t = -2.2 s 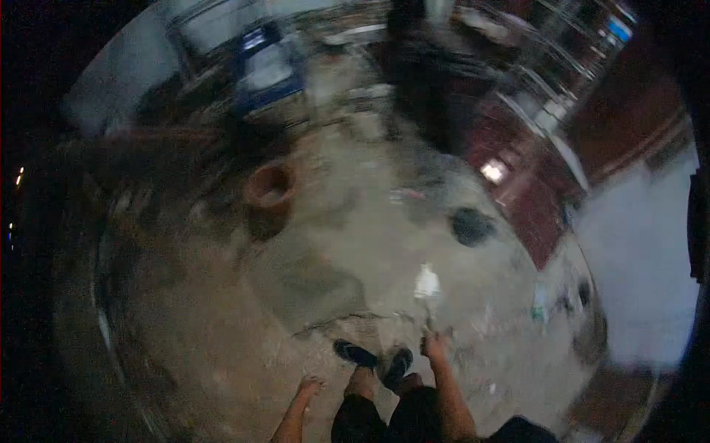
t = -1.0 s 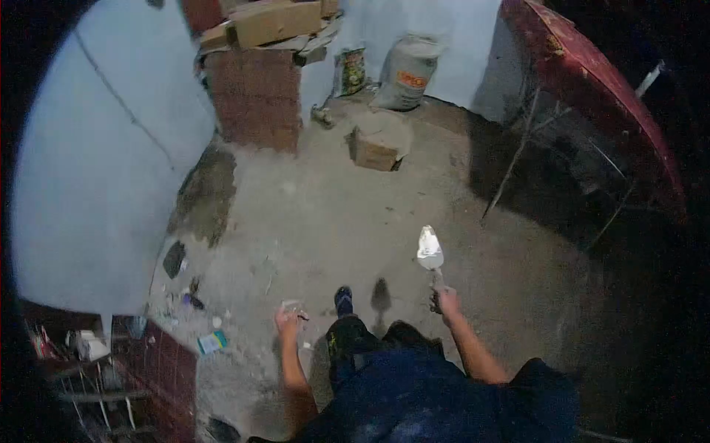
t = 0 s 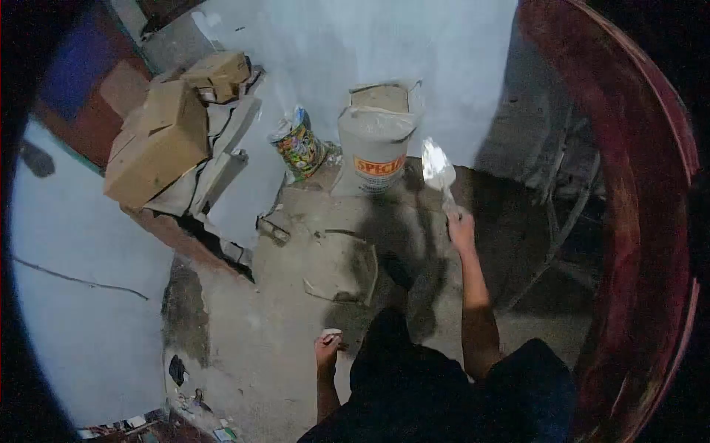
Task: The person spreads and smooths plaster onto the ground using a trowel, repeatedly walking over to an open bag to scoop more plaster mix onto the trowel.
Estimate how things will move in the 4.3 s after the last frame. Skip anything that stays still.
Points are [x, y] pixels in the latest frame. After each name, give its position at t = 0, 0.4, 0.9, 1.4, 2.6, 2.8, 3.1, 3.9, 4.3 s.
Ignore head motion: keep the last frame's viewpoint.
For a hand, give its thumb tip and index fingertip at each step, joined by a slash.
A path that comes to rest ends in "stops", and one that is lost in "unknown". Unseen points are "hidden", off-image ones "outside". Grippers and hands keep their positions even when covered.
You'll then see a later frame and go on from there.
metal pointed trowel: [439, 174] [415, 88] [406, 83] [395, 103] [388, 85] [372, 130] [320, 278] outside outside
left hand: [339, 337]/[341, 337] [362, 206]/[356, 204] [390, 149]/[386, 152] [403, 153]/[399, 159] [413, 238]/[407, 242] [415, 333]/[410, 339] [413, 429]/[411, 431] outside outside
right hand: [451, 209]/[452, 217] [438, 96]/[445, 100] [421, 83]/[424, 83] [402, 100]/[405, 103] [413, 89]/[416, 97] [404, 131]/[406, 136] [364, 265]/[371, 264] outside outside

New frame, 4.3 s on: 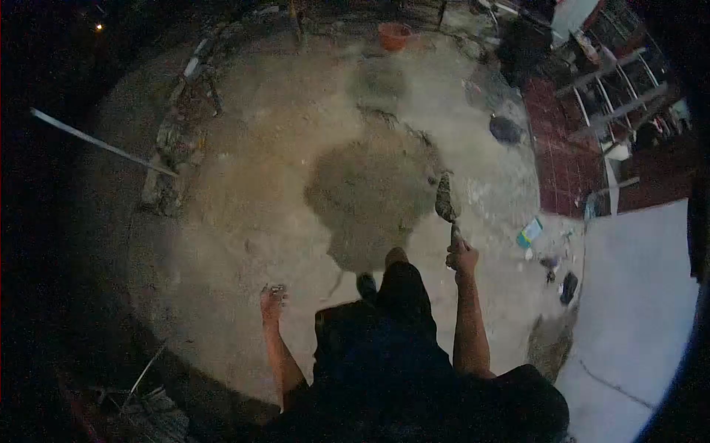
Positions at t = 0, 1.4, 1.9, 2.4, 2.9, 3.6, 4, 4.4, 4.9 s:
metal pointed trowel: [448, 205] [498, 134] outside hidden hidden hidden hidden hidden hidden
left hand: [280, 290]/[276, 286] [290, 62]/[289, 65] outside/[459, 438] outside unknown
right hand: [457, 234]/[452, 241] [466, 136]/[479, 157] outside unknown

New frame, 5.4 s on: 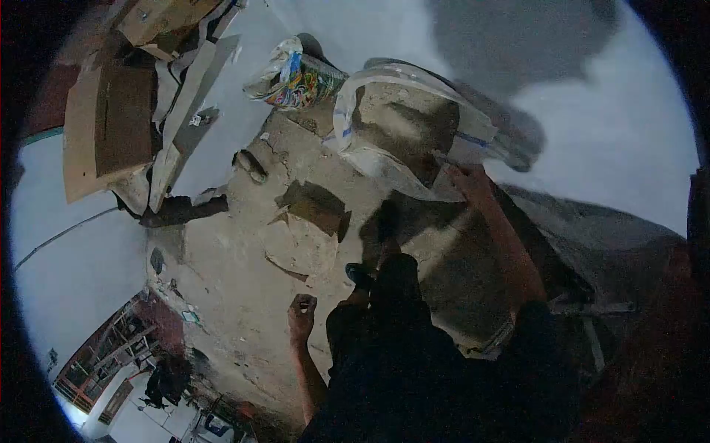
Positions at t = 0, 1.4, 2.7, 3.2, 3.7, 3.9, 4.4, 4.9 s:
metal pointed trowel: [424, 146] [232, 409] outside [251, 436] [248, 435] [245, 439] [245, 438] outside
left hand: [313, 301]/[312, 300] [282, 432]/[283, 430] outside outside outside outside outside outside
right hand: [449, 171]/[451, 177] [247, 418]/[248, 413] outside [250, 436]/[251, 434] [252, 434]/[250, 434] [251, 439]/[248, 438] [253, 440]/[254, 440] outside

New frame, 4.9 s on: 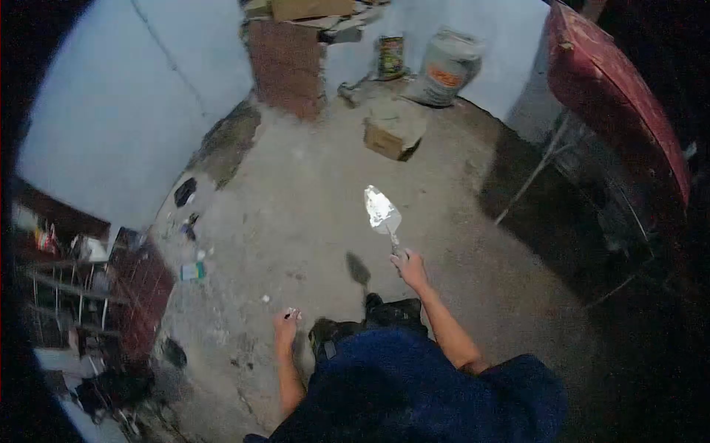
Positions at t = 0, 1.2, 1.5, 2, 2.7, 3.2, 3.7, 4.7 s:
metal pointed trowel: [384, 217] [481, 1] [477, 8] [472, 19] [465, 17] [468, 17] [466, 5] outside
left hand: [296, 310]/[296, 316] [446, 6]/[444, 7] [465, 8]/[463, 6] [456, 7]/[454, 6] [454, 5]/[455, 4] [461, 5]/[460, 4] [457, 8]/[455, 8] [441, 55]/[438, 56]
right hand: [391, 256]/[397, 255] [487, 6]/[490, 9] [485, 10]/[487, 11] [479, 20]/[479, 21] [468, 17]/[467, 19] [474, 17]/[474, 20] [477, 8]/[475, 9] [452, 1]/[453, 5]

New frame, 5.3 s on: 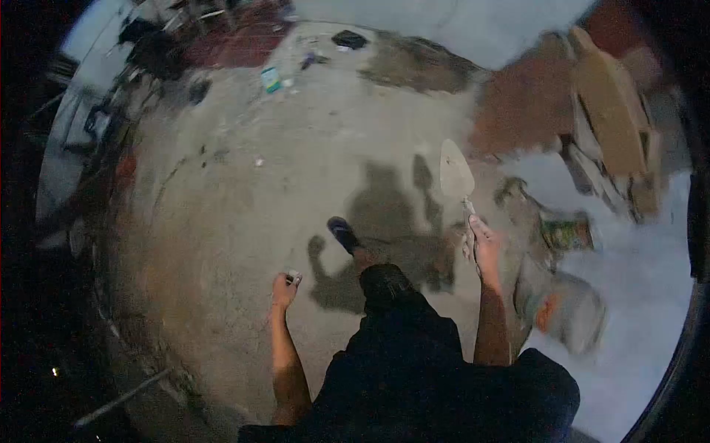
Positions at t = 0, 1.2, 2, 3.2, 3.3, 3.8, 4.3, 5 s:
metal pointed trowel: [458, 181] [74, 177] [66, 188] [118, 176] [119, 175] [123, 178] [122, 181] [125, 175]
left hand: [299, 277]/[293, 277] [76, 180]/[75, 182] [70, 195]/[69, 197] [114, 201]/[115, 201] [116, 199]/[117, 199] [121, 197]/[122, 197] stops
right hand: [474, 219]/[466, 226] [75, 171]/[78, 174] [66, 182]/[69, 182] [119, 177]/[119, 175] [120, 176]/[120, 175] [125, 180]/[124, 178] stops

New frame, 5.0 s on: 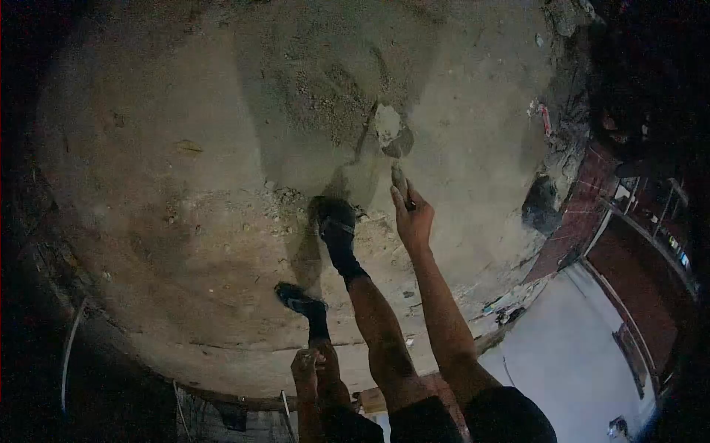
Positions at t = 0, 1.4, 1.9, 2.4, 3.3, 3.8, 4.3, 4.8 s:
metal pointed trowel: [393, 135] [340, 190] [348, 148] [325, 147] [296, 166] [256, 198] [279, 241] [354, 192]
left hand: [312, 353]/[314, 352] [317, 354]/[318, 352] [312, 350]/[315, 350] [317, 346]/[321, 349] [301, 355]/[300, 343] [303, 349]/[303, 342] [312, 346]/[313, 340] [323, 340]/[324, 334]
right hand: [397, 192]/[407, 182] [373, 228]/[373, 209] [371, 196]/[373, 180] [349, 194]/[348, 177] [318, 215]/[315, 197] [280, 241]/[274, 225] [312, 260]/[308, 252] [371, 223]/[371, 213]

